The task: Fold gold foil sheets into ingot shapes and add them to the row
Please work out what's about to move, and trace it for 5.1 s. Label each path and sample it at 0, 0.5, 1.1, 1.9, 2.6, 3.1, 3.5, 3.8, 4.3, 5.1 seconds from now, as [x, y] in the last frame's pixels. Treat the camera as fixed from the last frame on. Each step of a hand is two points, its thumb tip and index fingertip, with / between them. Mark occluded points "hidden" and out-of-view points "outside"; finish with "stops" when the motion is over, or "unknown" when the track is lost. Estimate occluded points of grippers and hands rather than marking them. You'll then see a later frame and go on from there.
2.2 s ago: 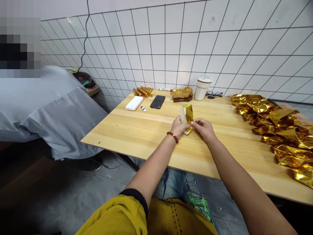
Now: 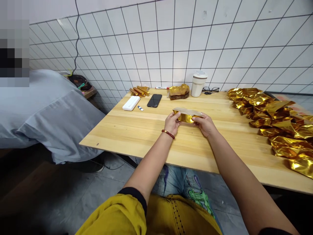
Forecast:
gold foil sheet: [187, 116] [185, 117] [185, 117] [184, 120] [183, 123] [186, 118] [186, 119] [187, 119] [187, 119] [187, 117]
left hand: [182, 112]/[180, 112] [179, 114]/[179, 110] [180, 114]/[178, 109] [177, 115]/[176, 112] [173, 109]/[175, 112] [181, 114]/[180, 113] [181, 114]/[179, 113] [184, 113]/[181, 111] [186, 113]/[184, 115] [180, 110]/[178, 114]
right hand: [192, 119]/[194, 115] [190, 119]/[191, 117] [191, 119]/[192, 115] [191, 120]/[190, 116] [190, 119]/[188, 122] [192, 116]/[192, 119] [195, 115]/[195, 112] [193, 115]/[192, 119] [192, 115]/[193, 119] [197, 112]/[196, 116]

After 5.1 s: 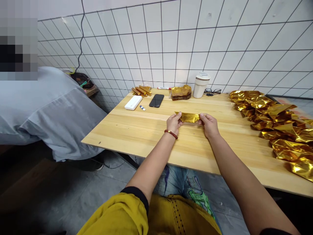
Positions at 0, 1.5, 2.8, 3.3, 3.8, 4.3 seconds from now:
right hand: [200, 113]/[198, 117] [199, 115]/[197, 117] [195, 116]/[199, 126] [194, 117]/[194, 122] [194, 116]/[194, 120] [196, 115]/[196, 122]

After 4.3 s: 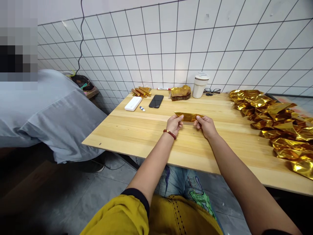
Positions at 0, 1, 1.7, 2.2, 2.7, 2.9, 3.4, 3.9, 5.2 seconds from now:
left hand: [185, 115]/[182, 116] [186, 113]/[183, 116] [186, 113]/[183, 116] [188, 113]/[185, 116] [189, 115]/[187, 115] [191, 117]/[188, 118] [190, 116]/[188, 118] [187, 113]/[184, 118] [188, 116]/[185, 118]

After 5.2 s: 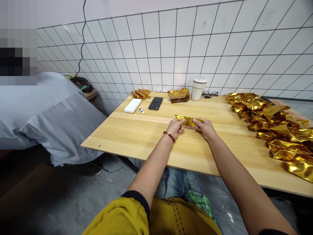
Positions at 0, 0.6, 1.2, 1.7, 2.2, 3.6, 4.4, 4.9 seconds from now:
left hand: [187, 118]/[184, 120] [186, 118]/[185, 118] [186, 116]/[184, 118] [184, 115]/[183, 118] [182, 117]/[181, 118] [183, 117]/[181, 116] [181, 117]/[179, 113] [185, 119]/[182, 110]
right hand: [192, 120]/[193, 122] [194, 118]/[194, 122] [195, 117]/[197, 122] [199, 115]/[199, 121] [202, 113]/[200, 120] [195, 118]/[195, 119] [190, 121]/[190, 118] unknown

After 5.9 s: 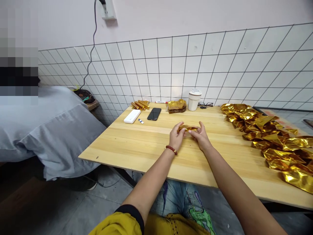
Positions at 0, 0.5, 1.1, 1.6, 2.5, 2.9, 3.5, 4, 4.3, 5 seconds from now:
gold foil sheet: [188, 128] [192, 130] [190, 129] [188, 126] [188, 129] [188, 131] [187, 129] [184, 130] stops
left hand: [186, 129]/[183, 122] [191, 137]/[192, 127] [186, 131]/[187, 124] [180, 124]/[181, 124] [183, 126]/[181, 127] [186, 128]/[184, 129] [182, 128]/[179, 127] [181, 127]/[181, 127] [178, 128]/[177, 126] [177, 126]/[178, 124]
right hand: [189, 130]/[199, 120] [190, 131]/[195, 123] [197, 127]/[197, 123] [193, 127]/[193, 127] [193, 127]/[194, 130] [191, 127]/[190, 131] [190, 129]/[189, 128] [188, 132]/[185, 130] [188, 133]/[183, 131] [187, 132]/[188, 123]

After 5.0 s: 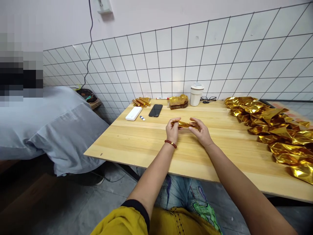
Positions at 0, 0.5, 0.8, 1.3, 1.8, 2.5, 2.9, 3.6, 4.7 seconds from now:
left hand: [179, 122]/[180, 120] [186, 126]/[184, 120] [185, 126]/[184, 121] [185, 126]/[178, 120] [177, 125]/[178, 121] [183, 119]/[182, 124] [186, 121]/[185, 126] [185, 120]/[183, 124] [184, 124]/[178, 119]
right hand: [188, 128]/[190, 119] [190, 126]/[190, 124] [192, 127]/[190, 124] [189, 128]/[187, 125] [191, 127]/[190, 123] [194, 122]/[194, 124] [196, 120]/[195, 123] [194, 122]/[194, 124] [192, 124]/[191, 120]

